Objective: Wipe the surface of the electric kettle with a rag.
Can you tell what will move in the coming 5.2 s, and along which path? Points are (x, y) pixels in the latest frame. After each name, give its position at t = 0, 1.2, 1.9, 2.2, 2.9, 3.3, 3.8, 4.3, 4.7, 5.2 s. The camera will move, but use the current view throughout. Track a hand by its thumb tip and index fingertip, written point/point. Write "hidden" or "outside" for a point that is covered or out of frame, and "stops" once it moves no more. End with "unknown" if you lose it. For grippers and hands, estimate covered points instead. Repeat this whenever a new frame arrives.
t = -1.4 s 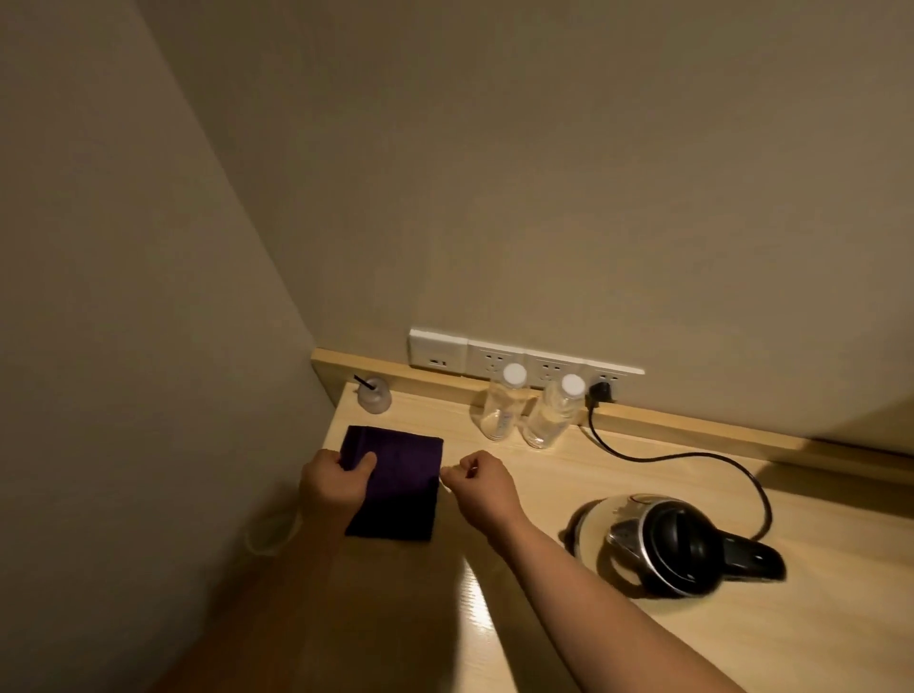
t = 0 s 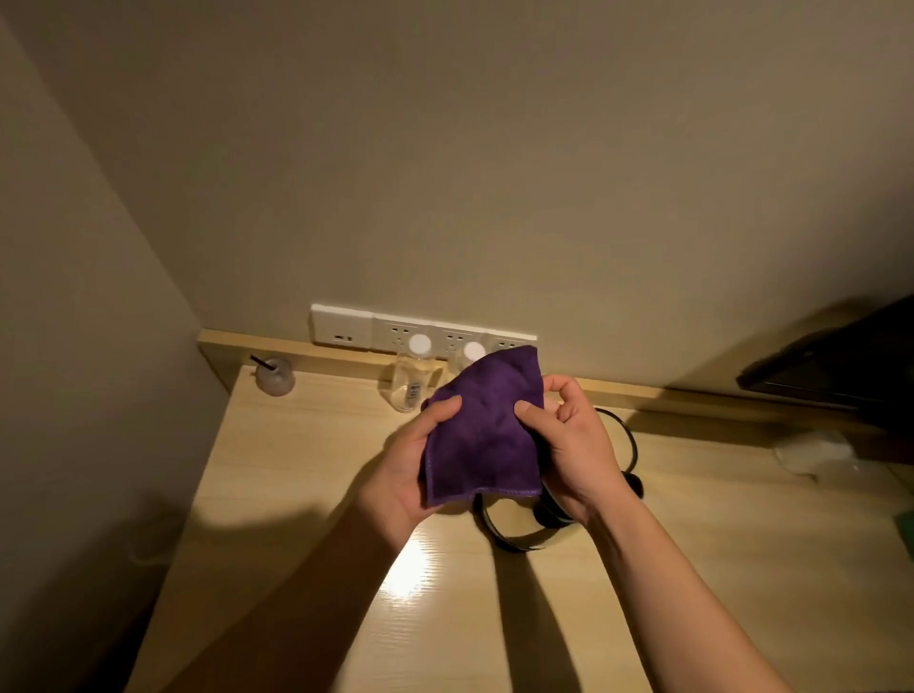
purple rag: (484, 429) (524, 438) (539, 435) (503, 477) (500, 498) (519, 536) (501, 586) (461, 581) (417, 545) (312, 469)
steel electric kettle with black lid and handle: (536, 507) (548, 490) (542, 491) (546, 489) (545, 500) (542, 490) (546, 489) (539, 475) (542, 493) (559, 485)
left hand: (475, 409)/(487, 406) (542, 438)/(550, 452) (561, 415)/(559, 441) (512, 461)/(521, 466) (519, 493)/(502, 481) (555, 534)/(525, 527) (452, 575)/(481, 540) (429, 575)/(441, 513) (390, 549)/(414, 478) (288, 465)/(292, 442)
right hand: (513, 401)/(524, 386) (557, 511)/(574, 445) (540, 506)/(586, 451) (534, 501)/(587, 449) (527, 498)/(574, 481) (525, 498)/(564, 472) (532, 503)/(567, 478) (567, 519)/(561, 445) (498, 472)/(510, 427) (357, 447)/(352, 447)

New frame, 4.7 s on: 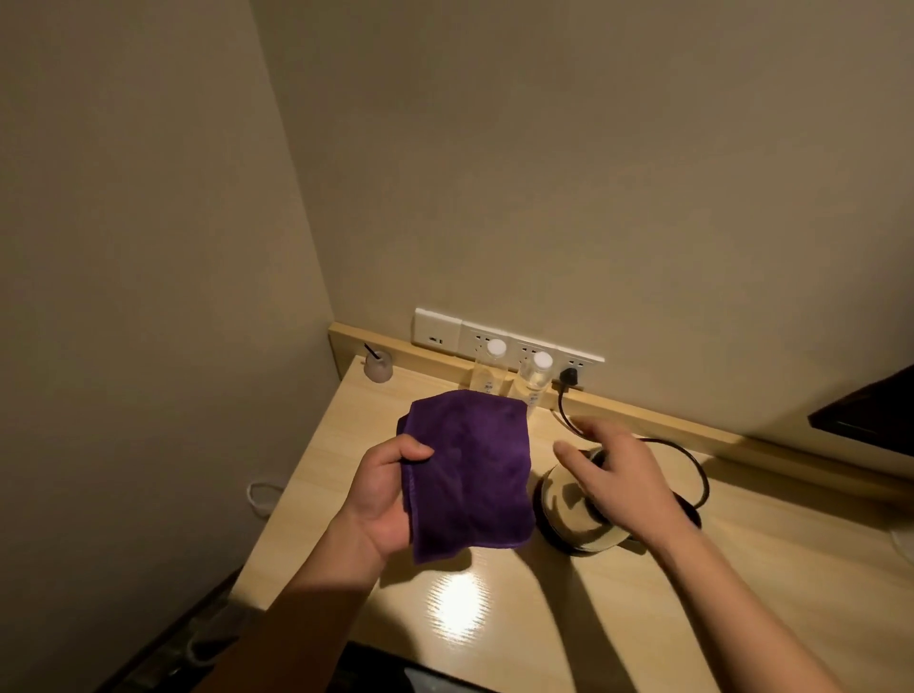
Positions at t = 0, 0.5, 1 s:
purple rag: (468, 473) (397, 432) (387, 430)
left hand: (448, 462)/(474, 430) (381, 422)/(385, 410) (354, 417)/(354, 396)
right hand: (544, 444)/(563, 418) (434, 421)/(430, 421) (415, 425)/(424, 423)

